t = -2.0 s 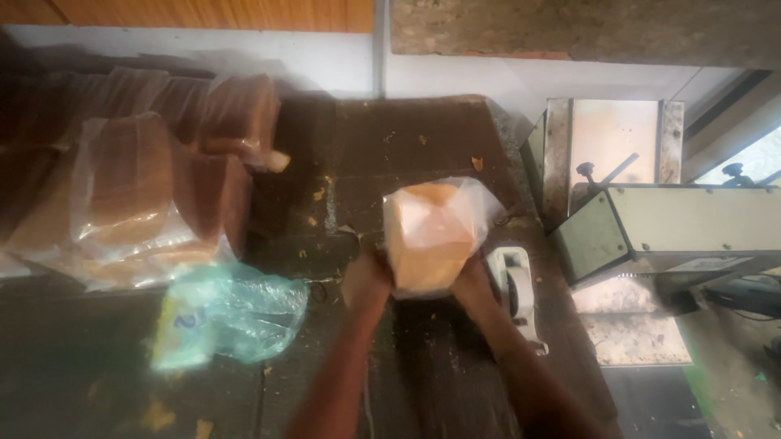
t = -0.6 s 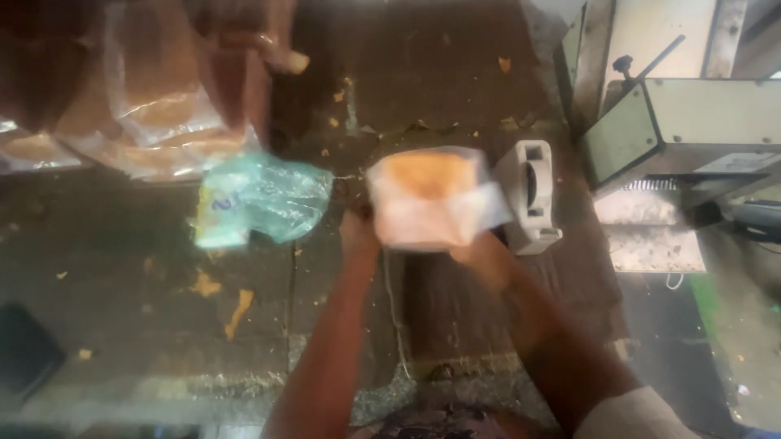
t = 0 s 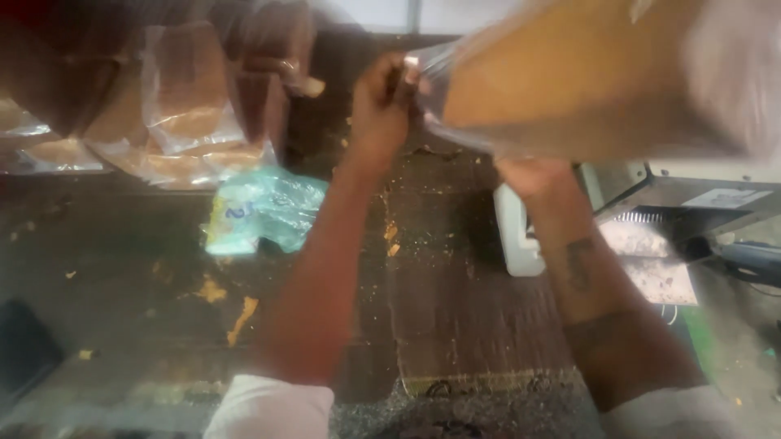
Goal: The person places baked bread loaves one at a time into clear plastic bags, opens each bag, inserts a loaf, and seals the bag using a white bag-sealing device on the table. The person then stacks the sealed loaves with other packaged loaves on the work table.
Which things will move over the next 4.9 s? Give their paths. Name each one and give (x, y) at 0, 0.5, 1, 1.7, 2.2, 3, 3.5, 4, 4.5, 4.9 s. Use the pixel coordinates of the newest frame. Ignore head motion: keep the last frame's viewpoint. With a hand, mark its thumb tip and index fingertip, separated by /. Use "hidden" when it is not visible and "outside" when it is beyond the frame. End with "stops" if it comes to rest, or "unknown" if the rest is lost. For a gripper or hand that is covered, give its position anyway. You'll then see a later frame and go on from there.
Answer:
bread loaf in clear plastic bag: (586, 79) (457, 156) (445, 193) (450, 197) (452, 194) (453, 201) (456, 194) (449, 196) (459, 191) (456, 201)
left hand: (416, 69)/(423, 69) (410, 109)/(430, 102) (382, 140)/(382, 130) (396, 137)/(402, 131) (418, 105)/(415, 109) (467, 177)/(415, 127) (469, 168)/(404, 131) (462, 186)/(409, 137) (449, 172)/(402, 133) (450, 176)/(448, 161)
right hand: (552, 99)/(510, 87) (535, 138)/(531, 126) (539, 159)/(537, 149) (487, 119)/(479, 110) (492, 247)/(496, 217) (494, 150)/(478, 128) (491, 96)/(493, 71) (489, 123)/(486, 76) (493, 84)/(495, 81) (515, 198)/(499, 169)

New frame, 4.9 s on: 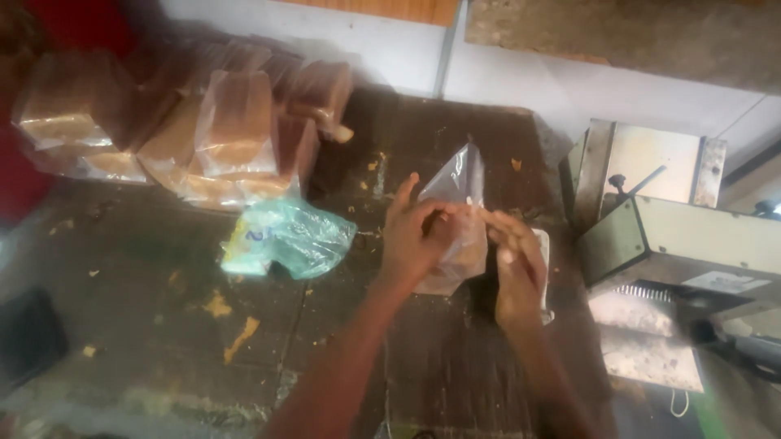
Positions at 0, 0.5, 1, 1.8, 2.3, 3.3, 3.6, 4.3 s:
bread loaf in clear plastic bag: (453, 241) (441, 241) (445, 243) (445, 246) (450, 238) (441, 233) stops
left hand: (450, 220)/(450, 207) (436, 195)/(415, 171) (442, 217)/(422, 185) (455, 232)/(415, 170) (436, 218)/(429, 168) (449, 251)/(448, 228) (446, 250)/(445, 230) (453, 247)/(448, 227)
right hand: (503, 243)/(492, 217) (463, 267)/(456, 221) (467, 234)/(456, 224) (471, 182)/(482, 158) (458, 233)/(452, 214) (535, 266)/(554, 251) (538, 284)/(524, 287) (553, 338)/(556, 331)

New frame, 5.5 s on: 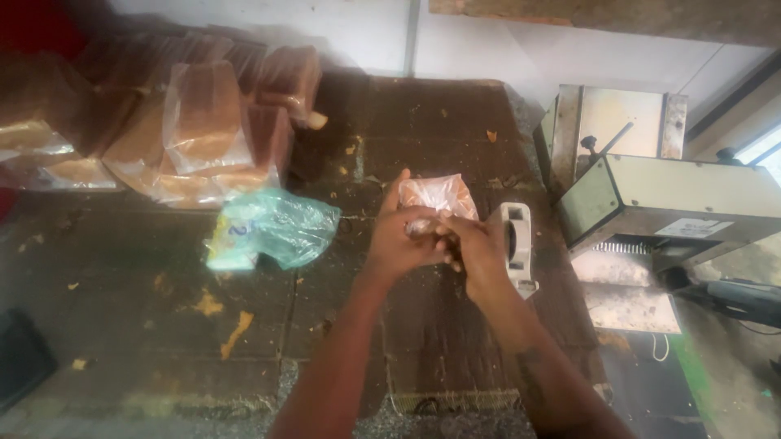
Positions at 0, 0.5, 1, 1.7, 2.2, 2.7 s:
bread loaf in clear plastic bag: (436, 217) (442, 215) (439, 206) (328, 161) (220, 109) (157, 90)
packaged bread loaf: (206, 117) (206, 117) (206, 117) (206, 117) (145, 93) (78, 71)
left hand: (443, 238)/(439, 210) (448, 241)/(454, 195) (448, 239)/(444, 184) (290, 145)/(227, 98) (163, 132)/(101, 110) (91, 111)/(51, 99)
right hand: (449, 217)/(444, 232) (459, 224)/(455, 237) (455, 250)/(446, 260) (343, 180)/(355, 148) (234, 115)/(240, 120) (169, 98)/(177, 106)

